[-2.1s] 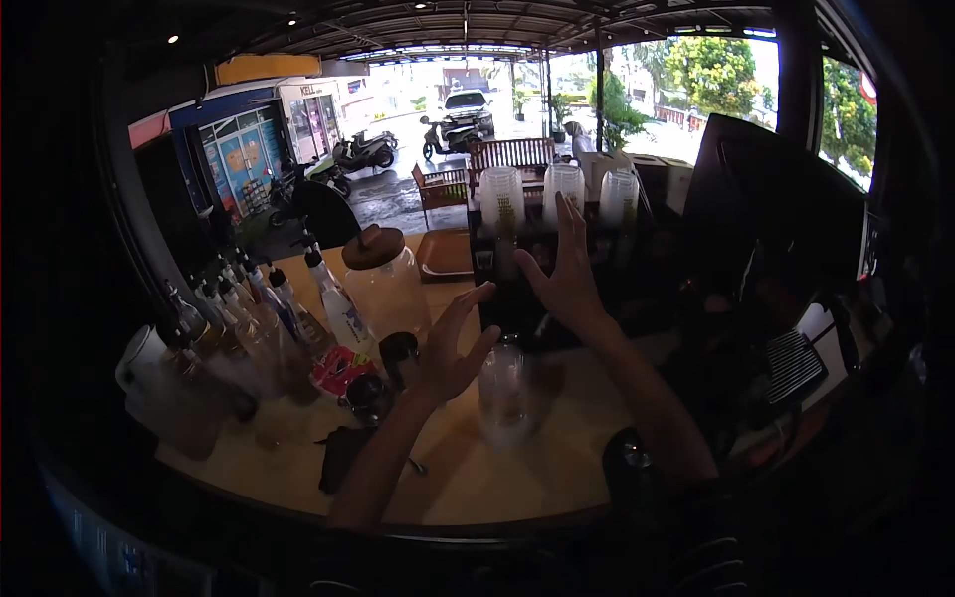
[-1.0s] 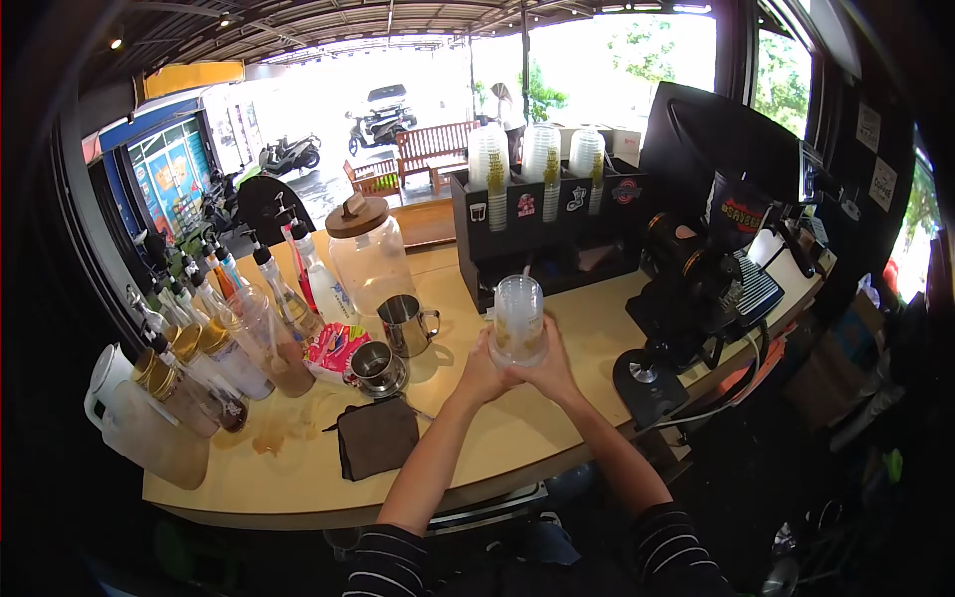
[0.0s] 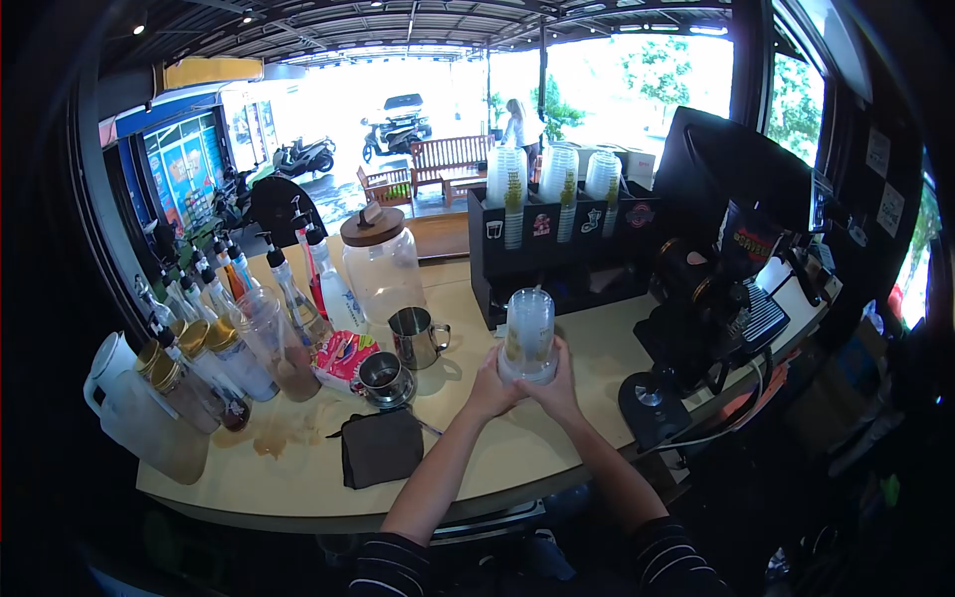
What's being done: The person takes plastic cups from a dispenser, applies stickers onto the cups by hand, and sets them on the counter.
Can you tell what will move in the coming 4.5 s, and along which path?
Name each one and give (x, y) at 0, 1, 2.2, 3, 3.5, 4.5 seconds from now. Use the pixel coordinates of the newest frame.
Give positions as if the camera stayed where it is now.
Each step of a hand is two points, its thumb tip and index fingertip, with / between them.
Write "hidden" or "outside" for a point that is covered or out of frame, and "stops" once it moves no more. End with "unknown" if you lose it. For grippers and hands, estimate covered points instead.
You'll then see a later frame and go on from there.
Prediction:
stack of clear plastic cups: (530, 336) (526, 357) stops
clear plastic cup with yellow logo: hidden (537, 278) (513, 347) (524, 360) (529, 359) (602, 260)
left hand: (538, 385)/(516, 343) (542, 389)/(512, 344) (499, 361)/(476, 330) (517, 400)/(501, 337) (524, 398)/(504, 337) (610, 286)/(579, 235)
right hand: (514, 383)/(548, 334) (527, 338)/(568, 284) (567, 348)/(541, 340) (577, 345)/(558, 332) (575, 346)/(558, 336) (606, 293)/(638, 233)

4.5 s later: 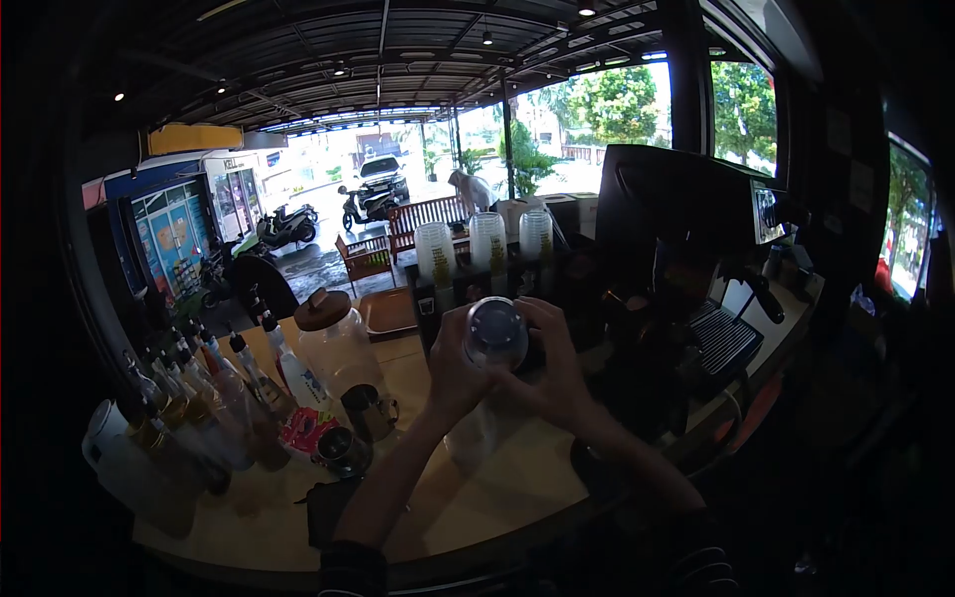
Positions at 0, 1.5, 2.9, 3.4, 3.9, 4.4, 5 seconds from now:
stack of clear plastic cups: (470, 433) (470, 433) (505, 412) (520, 418) (506, 428) (499, 433) (499, 433)
clear plastic cup with yellow logo: (495, 334) (533, 230) hidden hidden hidden hidden hidden
clear plastic cup with yellow logo: hidden hidden hidden hidden (521, 362) (507, 367) (455, 413)
left hand: (515, 356)/(477, 311) (512, 303)/(486, 265) (498, 459)/(469, 404) (514, 467)/(490, 419) (511, 467)/(485, 420) (455, 404)/(425, 359) (442, 419)/(422, 376)
right hand: (498, 368)/(521, 304) (518, 234)/(526, 204) (487, 450)/(509, 402) (493, 455)/(521, 411) (488, 416)/(523, 361) (522, 423)/(523, 368) (499, 438)/(481, 425)

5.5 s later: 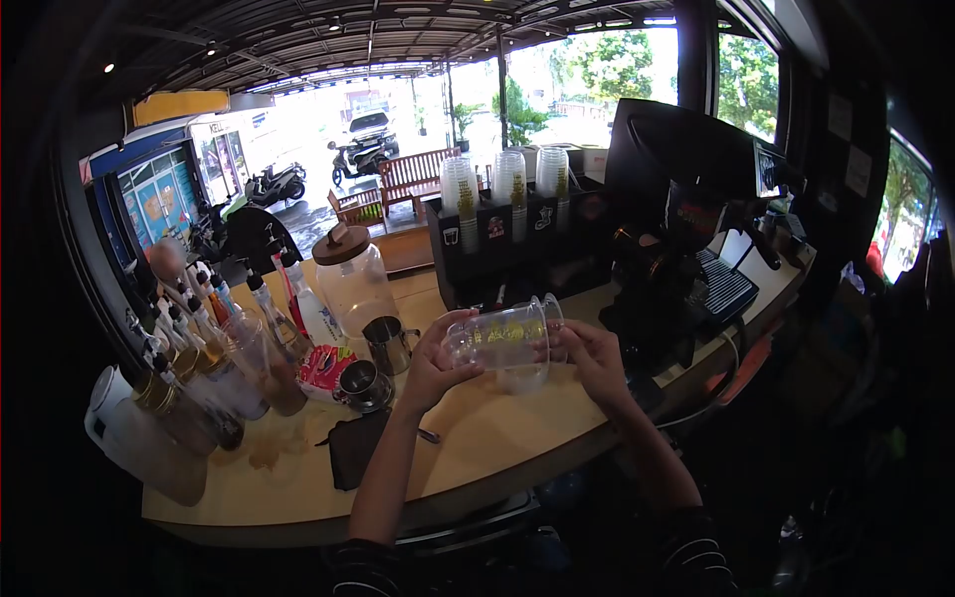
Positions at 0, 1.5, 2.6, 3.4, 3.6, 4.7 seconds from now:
stack of clear plastic cups: (521, 370) (521, 370) (521, 370) (521, 370) (521, 370) (523, 344)
clear plastic cup with yellow logo: (504, 336) (498, 326) (558, 182) (460, 168) (459, 179) hidden
left hand: (483, 370)/(469, 312) (499, 353)/(479, 304) (527, 252)/(498, 202) (468, 206)/(425, 180) (471, 213)/(431, 185) (510, 343)/(503, 323)
right hand: (563, 329)/(543, 322) (543, 358)/(527, 340) (554, 200)/(581, 151) (441, 162)/(451, 129) (444, 177)/(453, 149) (512, 365)/(535, 323)

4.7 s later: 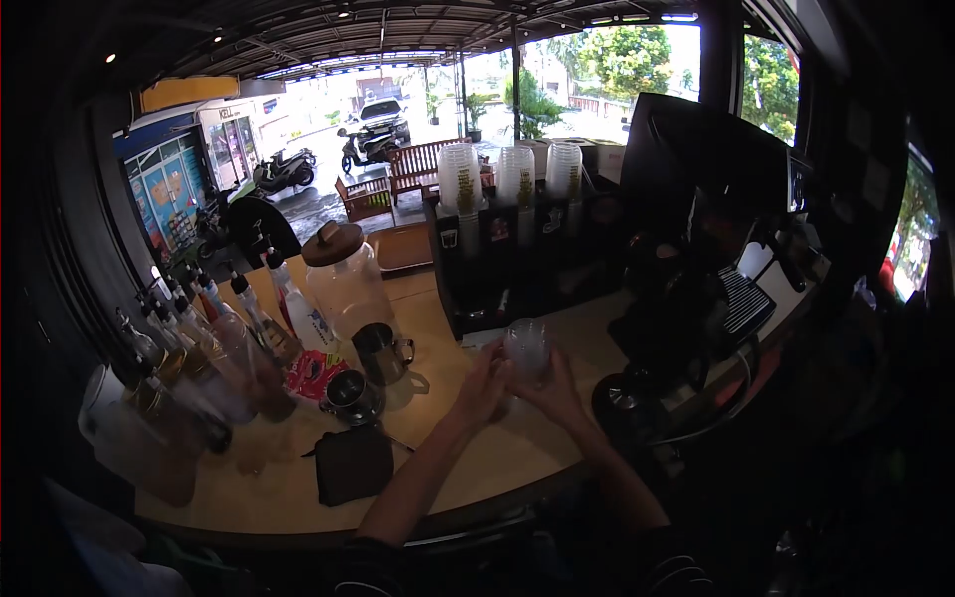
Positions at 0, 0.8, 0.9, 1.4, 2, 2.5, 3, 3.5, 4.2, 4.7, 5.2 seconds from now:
stack of clear plastic cups: (524, 358) (542, 358) (538, 365) (516, 362) (508, 373) stops
clear plastic cup with yellow logo: hidden hidden (563, 342) (578, 299) (456, 341) (460, 352) (453, 342) (490, 277) (522, 132) (514, 170) (515, 166)
left hand: (509, 362)/(502, 338) (533, 412)/(510, 354) (534, 414)/(508, 351) (520, 401)/(498, 342) (431, 344)/(424, 299) (443, 363)/(428, 329) (448, 351)/(428, 322) (517, 302)/(467, 253) (527, 245)/(509, 201) (528, 248)/(512, 200) (535, 243)/(517, 202)
right hand: (510, 385)/(538, 339) (527, 388)/(540, 356) (531, 387)/(543, 353) (561, 353)/(564, 307) (534, 331)/(511, 329) (511, 356)/(488, 344) (502, 365)/(481, 346) (517, 313)/(544, 244) (503, 130)/(522, 91) (501, 171)/(508, 137) (501, 176)/(525, 134)

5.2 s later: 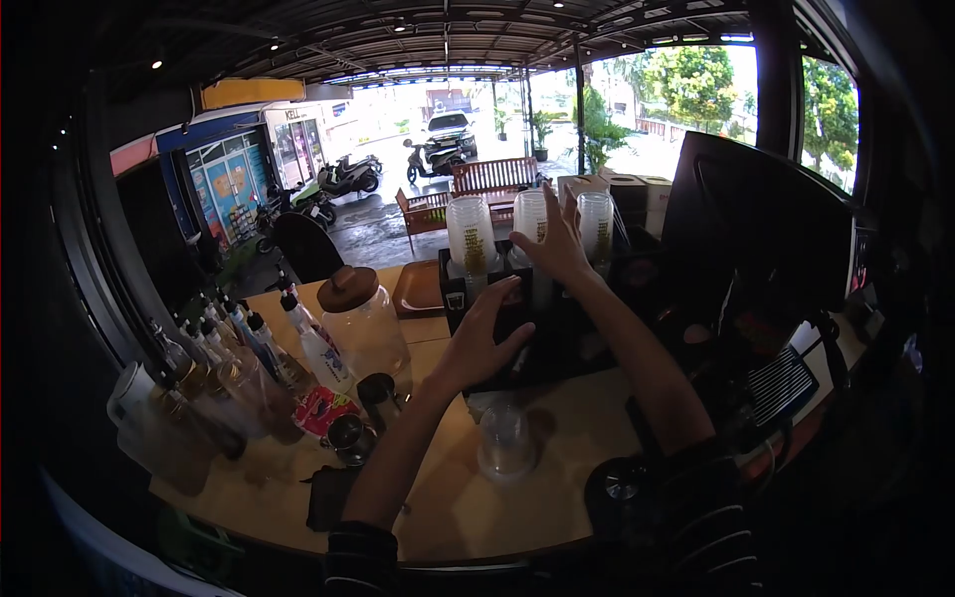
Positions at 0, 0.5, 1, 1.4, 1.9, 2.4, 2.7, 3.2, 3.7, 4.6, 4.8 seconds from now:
stack of clear plastic cups: (506, 437) (511, 434) (505, 403) (507, 412) (504, 409) (501, 410) (495, 411) (493, 412) (492, 420) (484, 424) (483, 434)
clear plastic cup with yellow logo: hidden hidden hidden hidden hidden hidden hidden hidden hidden (525, 393) (466, 416)
left hand: (530, 328)/(515, 278) (472, 435)/(472, 411) (450, 430)/(435, 398) (467, 460)/(456, 411) (469, 453)/(459, 415) (460, 442)/(461, 417) (458, 447)/(464, 423) (459, 448)/(465, 429) (460, 455)/(469, 424) (483, 464)/(465, 418) (442, 432)/(414, 386)
right hand: (512, 237)/(542, 188) (481, 463)/(524, 401) (485, 418)/(500, 398) (477, 442)/(495, 414) (475, 442)/(498, 411) (471, 444)/(498, 410) (462, 450)/(505, 407) (464, 450)/(516, 406) (459, 459)/(497, 409) (488, 435)/(553, 379) (491, 442)/(514, 388)

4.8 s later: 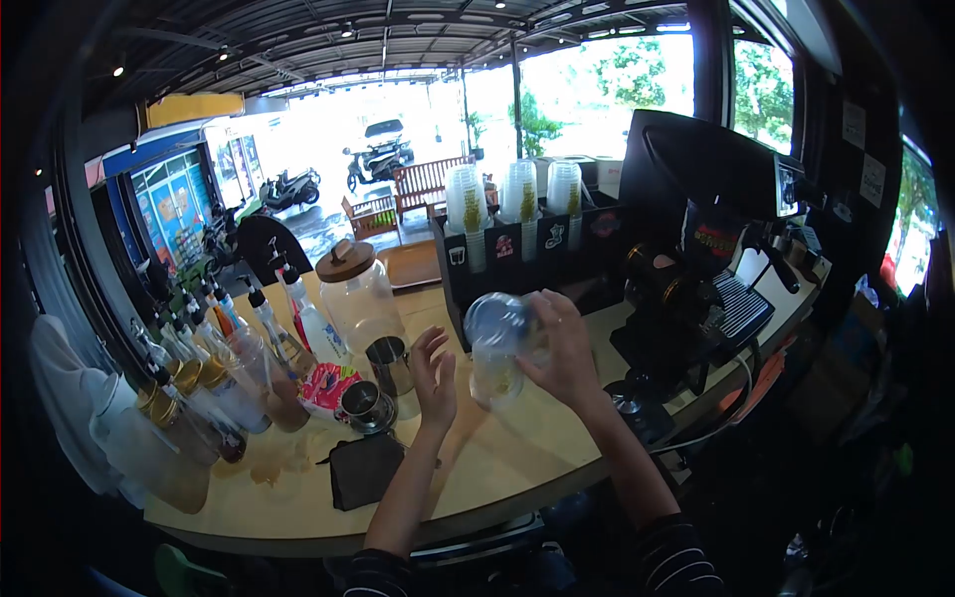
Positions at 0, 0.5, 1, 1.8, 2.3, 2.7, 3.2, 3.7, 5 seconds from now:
clear plastic cup with yellow logo: (503, 328) (481, 343) (483, 354) (494, 352) (512, 294) (579, 212) (572, 155) (565, 182) hidden
left hand: (474, 360)/(436, 328) (478, 373)/(446, 327) (477, 376)/(448, 332) (491, 371)/(467, 328) (531, 314)/(499, 277) (586, 247)/(550, 197) (543, 264)/(524, 220) (546, 270)/(525, 220) (465, 377)/(445, 357)
right hand: (524, 354)/(546, 290) (532, 350)/(517, 330) (527, 346)/(513, 340) (539, 347)/(524, 344) (555, 322)/(551, 301) (575, 228)/(591, 179) (560, 147)/(570, 121) (556, 175)/(559, 157) (481, 374)/(501, 340)

